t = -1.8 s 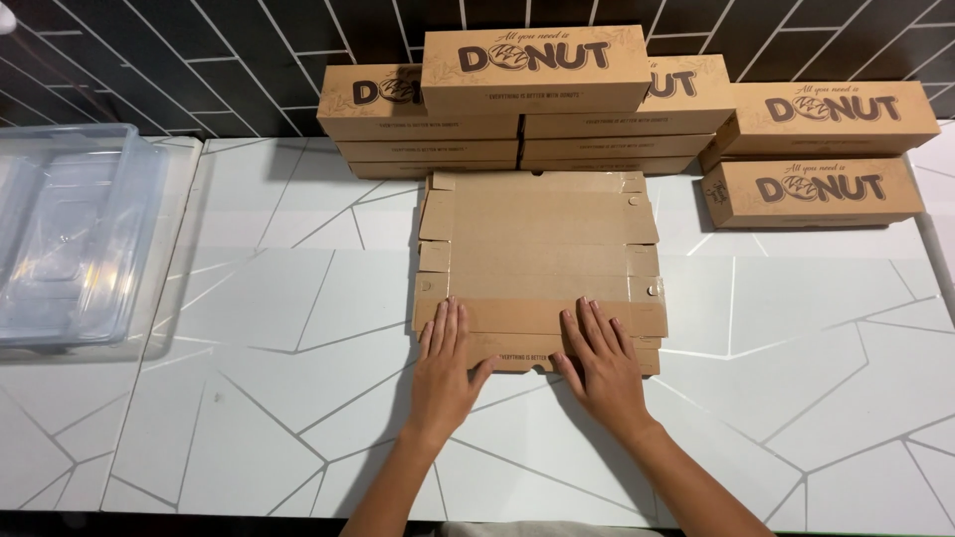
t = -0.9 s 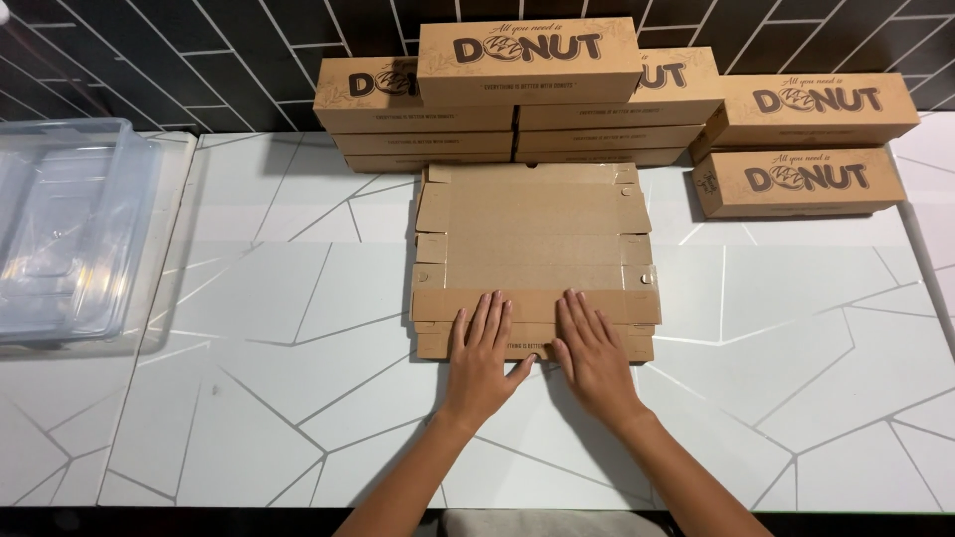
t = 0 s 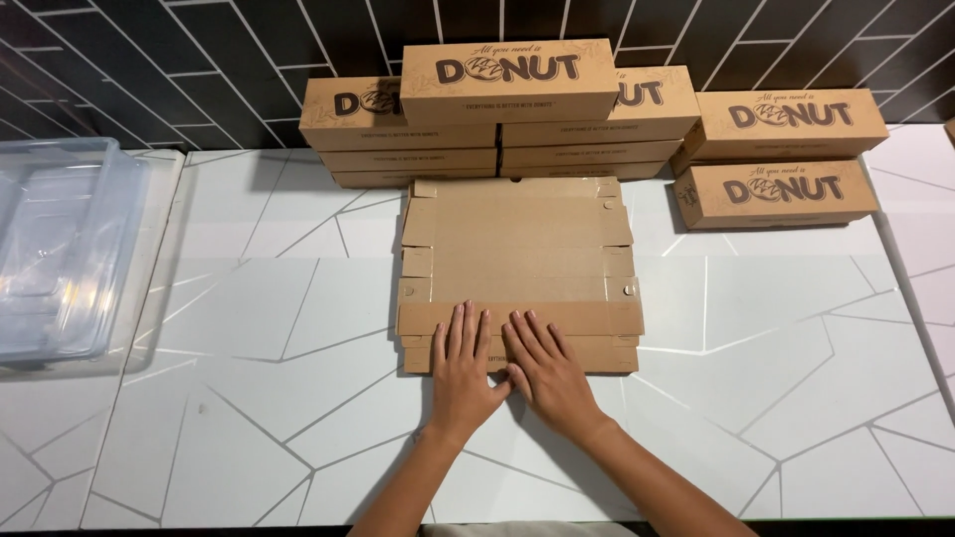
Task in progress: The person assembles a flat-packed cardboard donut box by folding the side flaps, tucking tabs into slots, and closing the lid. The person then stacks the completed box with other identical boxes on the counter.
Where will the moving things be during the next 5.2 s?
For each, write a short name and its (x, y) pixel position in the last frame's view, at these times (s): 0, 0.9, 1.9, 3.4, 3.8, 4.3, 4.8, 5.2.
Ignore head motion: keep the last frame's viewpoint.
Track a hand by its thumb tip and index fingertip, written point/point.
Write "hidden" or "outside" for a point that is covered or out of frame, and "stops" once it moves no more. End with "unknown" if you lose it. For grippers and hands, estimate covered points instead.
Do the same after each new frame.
left hand: (517, 372)/(489, 314) (526, 370)/(487, 313) (484, 352)/(451, 307) (517, 376)/(503, 322) (522, 373)/(501, 323) (521, 372)/(501, 321) (538, 394)/(522, 321) (524, 363)/(485, 312)
right hand: (508, 367)/(503, 327) (538, 354)/(551, 310) (512, 358)/(513, 315) (515, 371)/(518, 326) (551, 357)/(573, 316) (553, 353)/(575, 312) (527, 357)/(529, 315) (527, 359)/(531, 318)

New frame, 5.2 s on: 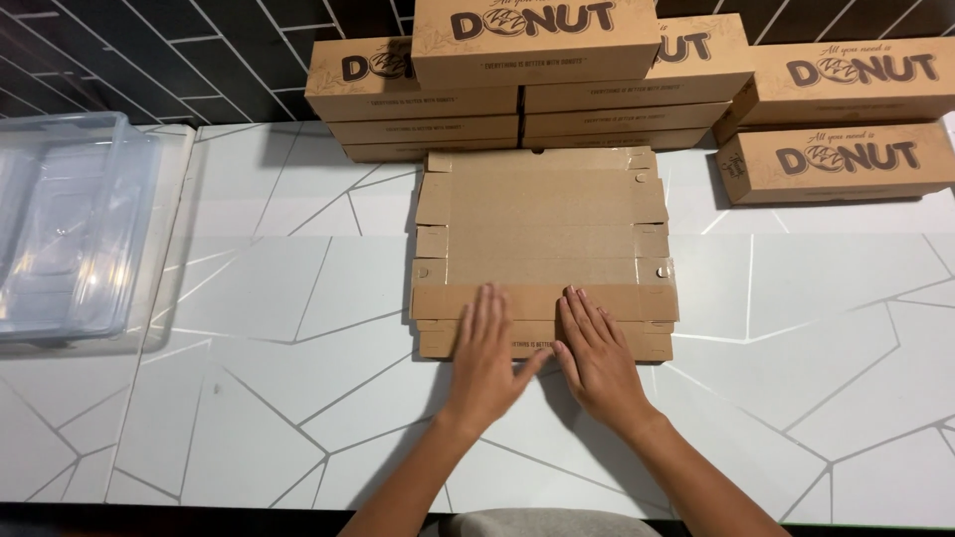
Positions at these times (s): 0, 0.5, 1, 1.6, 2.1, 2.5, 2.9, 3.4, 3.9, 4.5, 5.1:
left hand: (550, 349)/(509, 295) (529, 343)/(500, 292) (530, 344)/(499, 293) (531, 343)/(498, 293) (541, 347)/(503, 294) (527, 341)/(481, 291) (548, 363)/(517, 297) (545, 356)/(517, 298) (545, 358)/(527, 299) (501, 337)/(466, 289) (531, 346)/(501, 293)
right hand: (554, 345)/(557, 301) (558, 341)/(560, 299) (559, 342)/(564, 298) (558, 342)/(564, 298) (558, 342)/(565, 298) (568, 335)/(582, 291) (556, 337)/(574, 290) (560, 332)/(583, 286) (563, 330)/(580, 285) (550, 340)/(557, 296) (551, 342)/(559, 297)

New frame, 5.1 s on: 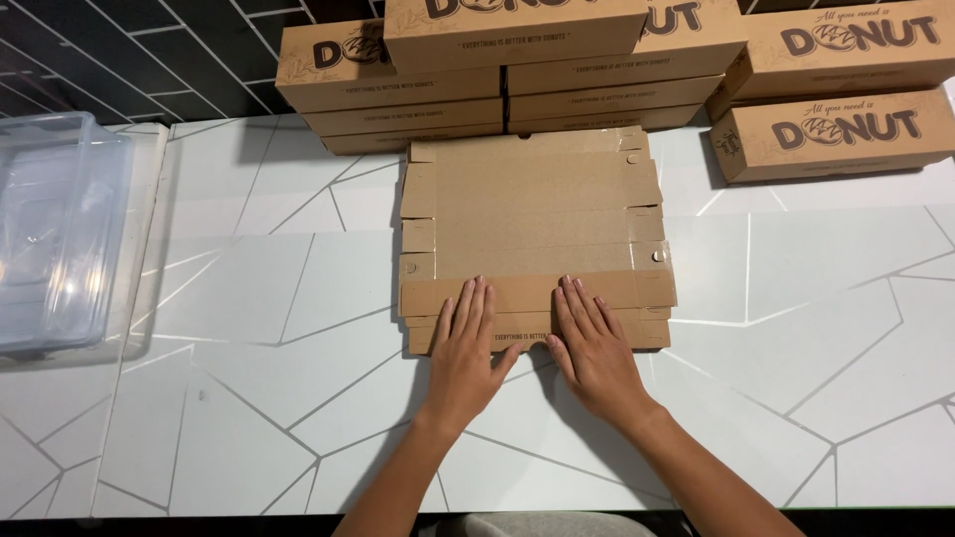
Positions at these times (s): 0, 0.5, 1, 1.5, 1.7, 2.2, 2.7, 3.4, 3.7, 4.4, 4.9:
left hand: (527, 342)/(494, 290) (555, 360)/(528, 298) (537, 355)/(513, 288) (535, 353)/(521, 290) (529, 352)/(520, 292) (528, 350)/(519, 290) (531, 350)/(517, 292) (536, 356)/(520, 295) (503, 341)/(476, 290) (539, 364)/(498, 300) (534, 366)/(514, 297)
right hand: (547, 338)/(554, 291) (547, 337)/(555, 290) (528, 347)/(532, 295) (513, 347)/(518, 295) (545, 339)/(563, 284) (538, 350)/(552, 288) (541, 351)/(550, 295) (557, 325)/(563, 281) (559, 326)/(561, 282) (553, 330)/(562, 282) (515, 355)/(518, 301)

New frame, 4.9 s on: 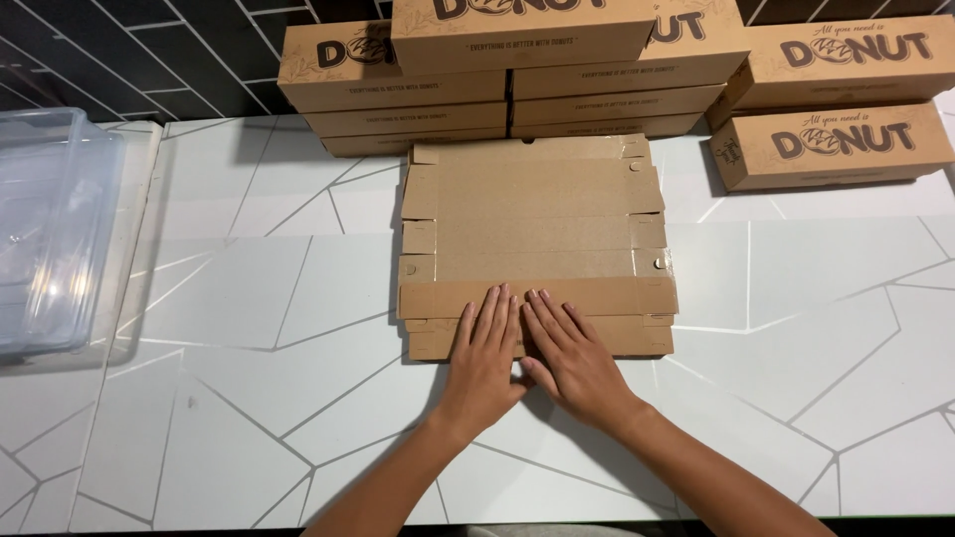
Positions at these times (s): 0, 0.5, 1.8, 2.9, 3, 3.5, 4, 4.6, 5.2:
left hand: (537, 371)/(517, 301) (533, 362)/(516, 302) (536, 359)/(513, 303) (484, 346)/(444, 291) (494, 348)/(455, 290) (537, 376)/(505, 301) (527, 357)/(505, 300) (534, 356)/(506, 302) (539, 365)/(509, 302)
right hand: (518, 360)/(521, 306) (525, 358)/(547, 295) (558, 343)/(605, 287) (526, 377)/(550, 305) (524, 376)/(548, 305) (528, 368)/(550, 303) (507, 377)/(516, 307) (530, 371)/(550, 300) (536, 365)/(559, 296)

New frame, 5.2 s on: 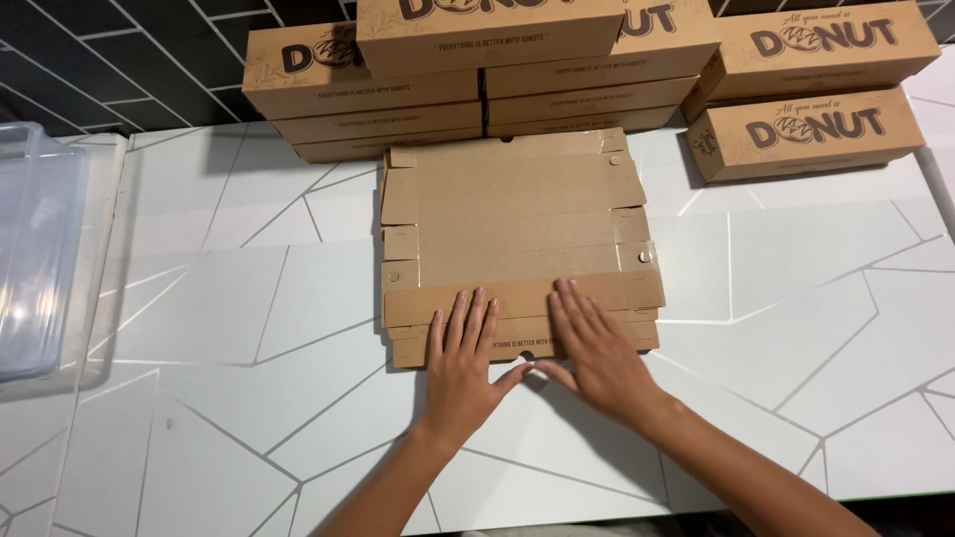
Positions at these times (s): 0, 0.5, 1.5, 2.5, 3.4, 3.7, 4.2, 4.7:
left hand: (532, 366)/(499, 304) (526, 361)/(497, 305) (520, 357)/(479, 299) (497, 353)/(455, 299) (511, 357)/(468, 300) (517, 361)/(472, 303) (534, 375)/(497, 310) (517, 365)/(480, 299)
right hand: (529, 366)/(549, 295) (519, 373)/(535, 302) (540, 364)/(555, 299) (541, 365)/(555, 299) (541, 365)/(557, 298) (542, 365)/(556, 300) (542, 366)/(557, 300) (487, 394)/(495, 311)

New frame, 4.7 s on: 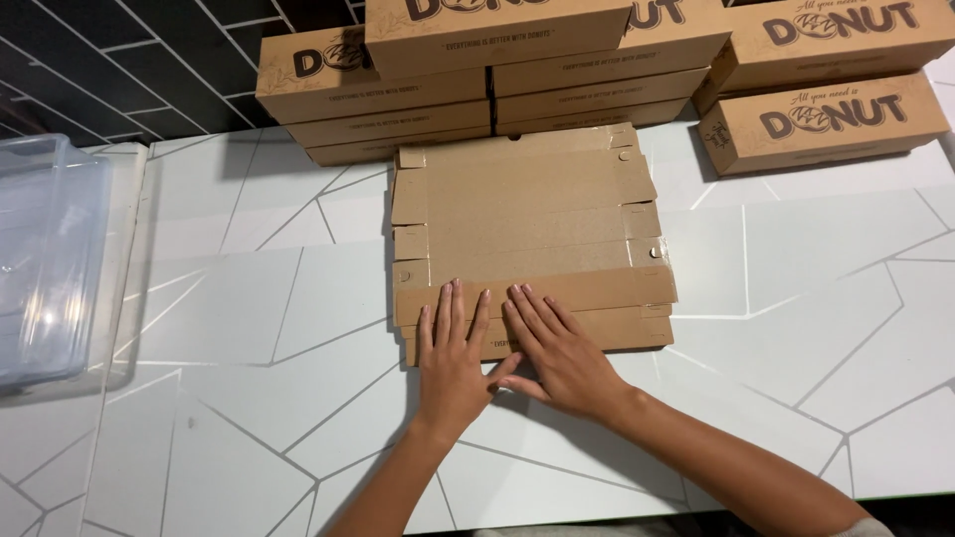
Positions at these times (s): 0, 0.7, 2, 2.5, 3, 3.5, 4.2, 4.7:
left hand: (524, 357)/(486, 293) (527, 361)/(486, 292) (529, 361)/(484, 294) (484, 341)/(437, 290) (513, 346)/(466, 293) (501, 341)/(458, 290) (503, 336)/(457, 288) (517, 347)/(469, 292)
right hand: (495, 386)/(501, 304) (511, 376)/(522, 298) (557, 347)/(582, 277) stops

